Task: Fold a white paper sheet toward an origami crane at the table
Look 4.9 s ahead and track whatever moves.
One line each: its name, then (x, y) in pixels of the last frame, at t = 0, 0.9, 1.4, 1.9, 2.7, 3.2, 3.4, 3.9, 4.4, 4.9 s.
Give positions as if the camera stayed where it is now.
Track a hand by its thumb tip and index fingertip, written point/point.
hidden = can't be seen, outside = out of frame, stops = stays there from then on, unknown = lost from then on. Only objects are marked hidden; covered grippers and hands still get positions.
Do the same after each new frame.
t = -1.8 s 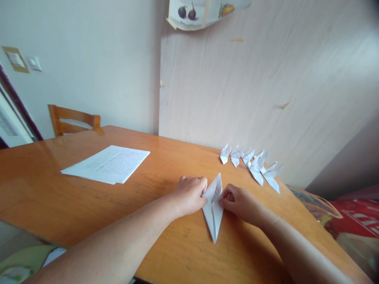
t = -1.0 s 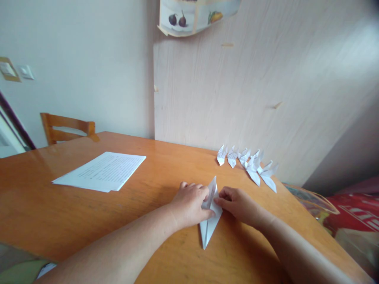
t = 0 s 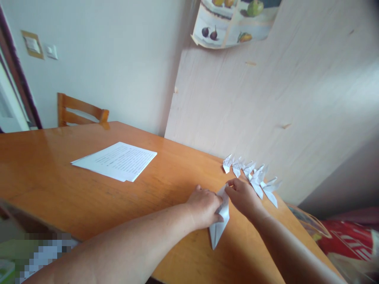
white diamond-shaped folded paper: (220, 216) (220, 216) (219, 218) (219, 220) (217, 217) (218, 207) (216, 206) (217, 208) stops
left hand: (224, 221)/(216, 212) (226, 222)/(214, 216) (223, 220)/(216, 213) (223, 221)/(219, 212) (222, 232)/(219, 216) (203, 200)/(214, 206) (204, 198)/(211, 203) (213, 206)/(216, 204) (214, 208)/(218, 204) (213, 210)/(221, 185)
right hand: (228, 188)/(227, 188) (232, 196)/(227, 199) (222, 193)/(226, 202) (225, 194)/(229, 201) (225, 201)/(216, 193) (228, 206)/(228, 213) (225, 213)/(226, 221) (227, 218)/(224, 221) (229, 203)/(222, 198) (221, 201)/(217, 196)

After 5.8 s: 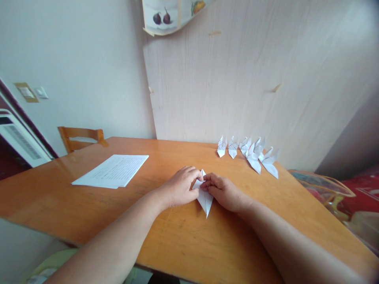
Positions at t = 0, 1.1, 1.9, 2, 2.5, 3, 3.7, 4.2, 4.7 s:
white diamond-shaped folded paper: (204, 195) (204, 192) (204, 191) (204, 191) (204, 194) (204, 186) (220, 196) (212, 216) (212, 218)
left hand: (196, 189)/(203, 183) (204, 209)/(202, 212) (204, 209)/(203, 212) (204, 209)/(203, 212) (199, 208)/(200, 207) (207, 194)/(198, 187) (200, 177)/(201, 169) (208, 179)/(206, 172) (203, 177)/(201, 178)
right hand: (209, 191)/(201, 184) (207, 190)/(202, 182) (206, 190)/(201, 182) (206, 190)/(201, 182) (208, 193)/(201, 183) (208, 188)/(203, 182) (224, 166)/(221, 167) (211, 188)/(212, 191) (209, 186)/(212, 194)

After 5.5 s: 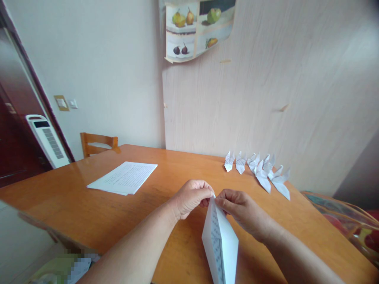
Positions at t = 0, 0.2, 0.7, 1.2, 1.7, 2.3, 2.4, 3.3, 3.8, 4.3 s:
white diamond-shaped folded paper: (220, 241) (221, 241) (223, 242) (218, 231) (215, 228) stops
left hand: (213, 195)/(213, 197) (214, 194)/(213, 197) (217, 193)/(213, 198) (208, 186)/(205, 192) (203, 186)/(201, 191) (201, 190)/(197, 195) (201, 190)/(197, 194) (200, 188)/(194, 192) (206, 198)/(192, 192) (198, 191)/(190, 190)
right hand: (216, 200)/(222, 210) (216, 199)/(222, 210) (217, 200)/(223, 210) (220, 195)/(222, 203) (210, 213)/(221, 215) (213, 224)/(217, 222) (213, 224)/(217, 222) (212, 224)/(210, 217) stops

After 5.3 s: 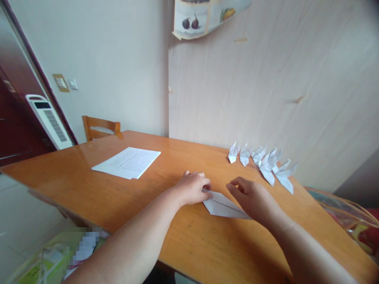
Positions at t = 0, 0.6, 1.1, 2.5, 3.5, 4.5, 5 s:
left hand: (211, 196)/(209, 192) (216, 203)/(216, 200) (221, 203)/(226, 206) (219, 208)/(224, 210) (212, 213)/(224, 208) (217, 212)/(222, 207) (218, 214)/(217, 203)
right hand: (230, 185)/(232, 191) (224, 187)/(239, 172) (224, 190)/(238, 178) (227, 184)/(225, 180) (222, 187)/(222, 181) (227, 183)/(226, 179) (224, 188)/(222, 184)

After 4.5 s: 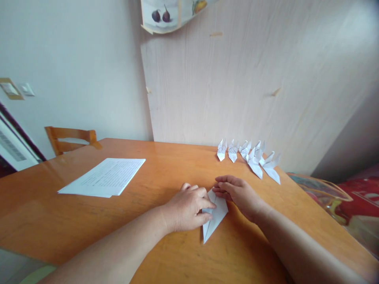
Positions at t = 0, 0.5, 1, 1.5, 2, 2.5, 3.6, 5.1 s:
left hand: (211, 218)/(216, 211) (213, 220)/(211, 209) (212, 224)/(207, 213) (212, 225)/(207, 201) (212, 226)/(200, 201) (212, 225)/(201, 203) (211, 226)/(199, 219) (201, 246)/(195, 254)
right hand: (219, 185)/(217, 181) (216, 191)/(214, 187) (212, 203)/(209, 191) (216, 203)/(210, 195) (213, 207)/(202, 209) (212, 210)/(201, 213) (217, 207)/(205, 211) (216, 205)/(200, 205)

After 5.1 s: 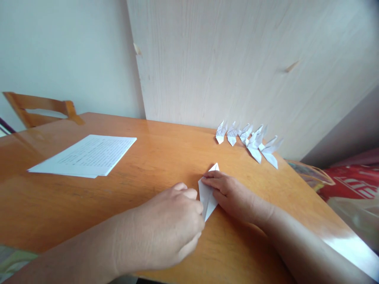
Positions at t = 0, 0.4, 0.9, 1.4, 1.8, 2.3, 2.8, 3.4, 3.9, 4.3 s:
left hand: (199, 229)/(192, 237) (206, 203)/(206, 200) (206, 208)/(222, 195) (206, 207)/(220, 201) (206, 207)/(223, 200) (206, 208)/(223, 199) (207, 215)/(226, 200) (206, 220)/(224, 203) (204, 224)/(224, 208) (204, 216)/(223, 206)
right hand: (213, 188)/(197, 188) (213, 189)/(201, 193) (216, 179)/(207, 169) (219, 175)/(218, 177) (222, 191)/(231, 189) (226, 192)/(231, 189) (221, 195)/(231, 196) (218, 206)/(229, 210) (213, 212)/(216, 216) (214, 211)/(219, 219)

